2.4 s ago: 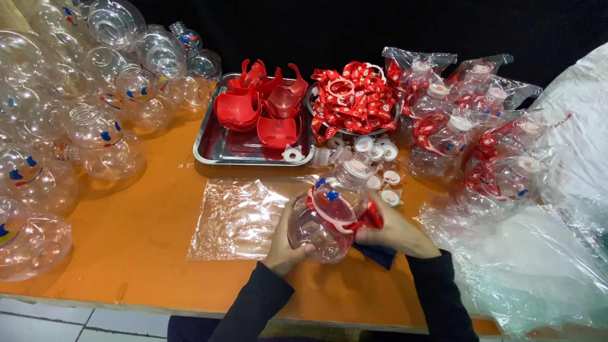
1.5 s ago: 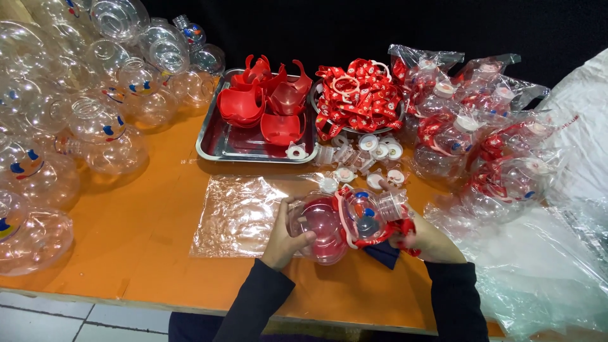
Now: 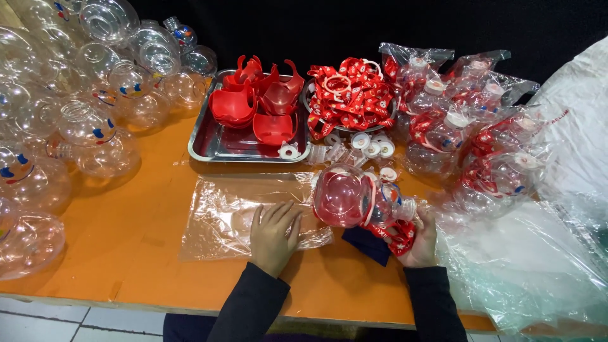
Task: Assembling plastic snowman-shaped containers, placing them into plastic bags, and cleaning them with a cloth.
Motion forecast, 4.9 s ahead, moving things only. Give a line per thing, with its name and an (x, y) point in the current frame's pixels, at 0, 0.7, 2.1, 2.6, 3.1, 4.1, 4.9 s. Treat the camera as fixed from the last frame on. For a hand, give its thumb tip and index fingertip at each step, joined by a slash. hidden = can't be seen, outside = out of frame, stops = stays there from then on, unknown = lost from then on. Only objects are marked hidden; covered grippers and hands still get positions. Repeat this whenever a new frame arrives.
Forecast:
clear snowman container with red strap: (363, 201) (360, 202) (399, 188) (376, 196) (363, 208) (347, 217) (348, 217)
left hand: (299, 218)/(301, 212) (296, 214)/(297, 205) (308, 222)/(298, 216) (308, 219)/(304, 219) (300, 205)/(299, 208) (305, 208)/(303, 192) (312, 216)/(315, 185)
right hand: (421, 202)/(399, 204) (419, 205)/(396, 206) (449, 205)/(421, 216) (435, 204)/(407, 208) (428, 205)/(400, 204) (398, 217)/(384, 217) (400, 218)/(390, 222)

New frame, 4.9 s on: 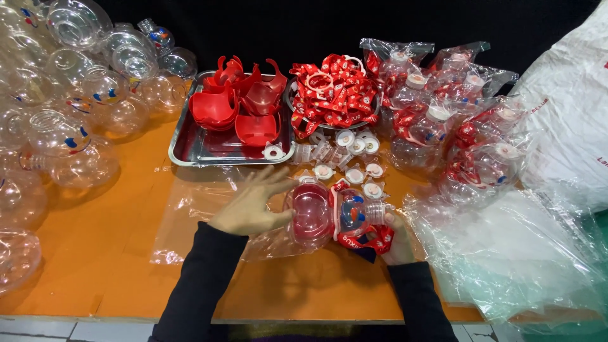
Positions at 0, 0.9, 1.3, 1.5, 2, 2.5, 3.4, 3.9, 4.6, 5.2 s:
clear snowman container with red strap: (334, 215) (337, 214) (334, 216) (334, 216) (335, 223) (338, 214) (320, 219) (318, 215) (330, 197) (327, 203)
clear plastic bag: (228, 217) (243, 223) (241, 225) (237, 225) (229, 217) (239, 202) (227, 179) (227, 182) (249, 148) (244, 149)
left hand: (295, 215)/(298, 184) (294, 243)/(299, 184) (303, 246)/(305, 183) (303, 248)/(305, 183) (307, 255)/(310, 188) (307, 233)/(298, 214) (305, 231)/(264, 206) (286, 223)/(277, 198) (297, 231)/(269, 211) (291, 228)/(285, 221)
right hand: (386, 212)/(376, 217) (398, 205)/(381, 212) (393, 205)/(379, 213) (394, 209)/(381, 215) (383, 218)/(378, 225) (391, 212)/(376, 214) (374, 224)/(345, 207) (363, 225)/(339, 210) (376, 216)/(354, 207) (372, 219)/(353, 209)

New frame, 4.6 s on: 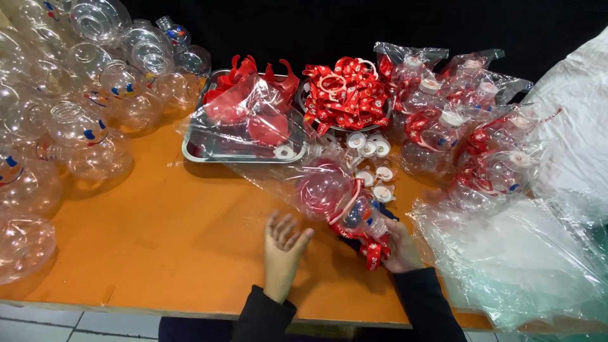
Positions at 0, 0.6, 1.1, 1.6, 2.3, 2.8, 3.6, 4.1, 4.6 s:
clear plastic bag: (261, 147) (257, 149) (253, 158) (255, 152) (254, 149) (257, 150) (258, 152) (256, 149) (262, 143)
left hand: (307, 232)/(279, 211) (301, 228)/(295, 221) (298, 240)/(295, 231) (316, 229)/(296, 227) (320, 229)/(310, 227) (306, 232)/(307, 234) (305, 226)/(295, 221) (308, 214)/(305, 215) (309, 219)/(303, 222)

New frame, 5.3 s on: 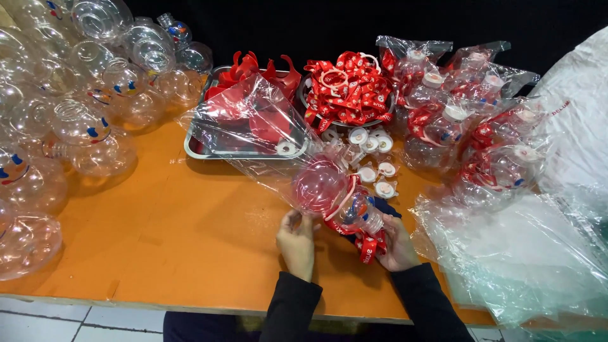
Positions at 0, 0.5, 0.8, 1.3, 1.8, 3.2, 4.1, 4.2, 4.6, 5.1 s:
clear snowman container with red strap: (337, 198) (339, 198) (339, 198) (338, 197) (338, 197) (339, 213) (334, 198) (333, 198) (328, 203) (326, 204)
clear plastic bag: (264, 140) (266, 137) (269, 149) (285, 167) (284, 167) (276, 168) (290, 161) (279, 169) (283, 184) (282, 183)
left hand: (307, 210)/(302, 207) (312, 211)/(306, 216) (321, 211)/(314, 216) (332, 230)/(329, 230) (318, 213)/(303, 184) (348, 188)/(343, 184) (329, 193)/(299, 173) (337, 206)/(312, 183) (349, 227)/(341, 215) (331, 218)/(336, 203)
right hand: (388, 212)/(365, 215) (388, 213)/(365, 215) (386, 211)/(363, 213) (381, 213)/(360, 203) (375, 217)/(357, 199) (370, 228)/(361, 199) (374, 226)/(360, 206) (371, 227)/(359, 206) (366, 227)/(357, 214) (364, 241)/(352, 209)

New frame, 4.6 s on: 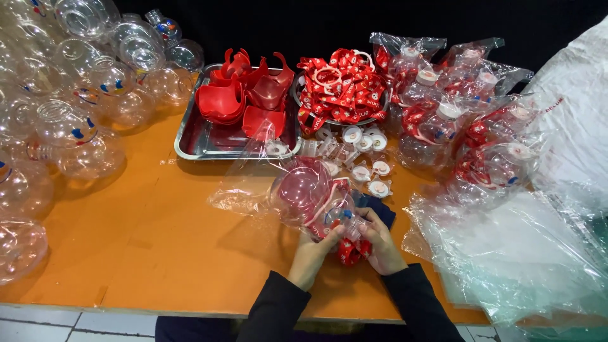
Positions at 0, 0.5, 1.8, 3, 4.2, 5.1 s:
clear snowman container with red strap: (321, 203) (320, 205) (331, 210) (344, 228) (328, 213) (319, 209)
clear plastic bag: (275, 185) (274, 184) (313, 210) (331, 223) (328, 217) (319, 211)
left hand: (342, 227)/(335, 215) (324, 219)/(329, 203) (316, 280)/(316, 284) (354, 212)/(348, 167) (275, 218)/(292, 198) (312, 219)/(309, 196)
right hand: (359, 227)/(351, 213) (358, 241)/(346, 209) (379, 208)/(370, 197) (370, 229)/(364, 204) (373, 228)/(374, 212) (352, 233)/(353, 219)

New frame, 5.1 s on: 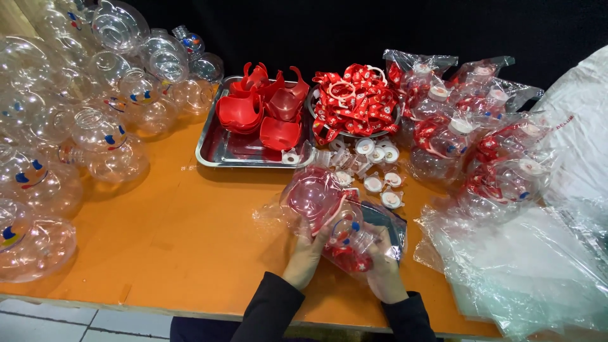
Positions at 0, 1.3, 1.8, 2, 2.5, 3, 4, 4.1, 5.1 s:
clear snowman container with red strap: (333, 217) (343, 229) (333, 218) (324, 208) (314, 206) (315, 214) (312, 212) stops
clear plastic bag: (333, 219) (343, 229) (340, 215) (325, 200) (315, 189) (313, 200) stops
left hand: (327, 226)/(323, 204) (302, 240)/(301, 201) (334, 250)/(332, 190) (328, 233)/(318, 188) (318, 228)/(308, 189) (321, 238)/(301, 178) (312, 231)/(288, 166) (313, 231)/(286, 164) (307, 228)/(286, 168)
right hand: (364, 242)/(365, 227) (369, 227)/(365, 202) (345, 220)/(334, 183) (317, 209)/(305, 180) (323, 157)/(315, 151) (312, 172)/(308, 173) (298, 138)/(292, 159) (307, 148)/(306, 158) (287, 134)/(292, 172)

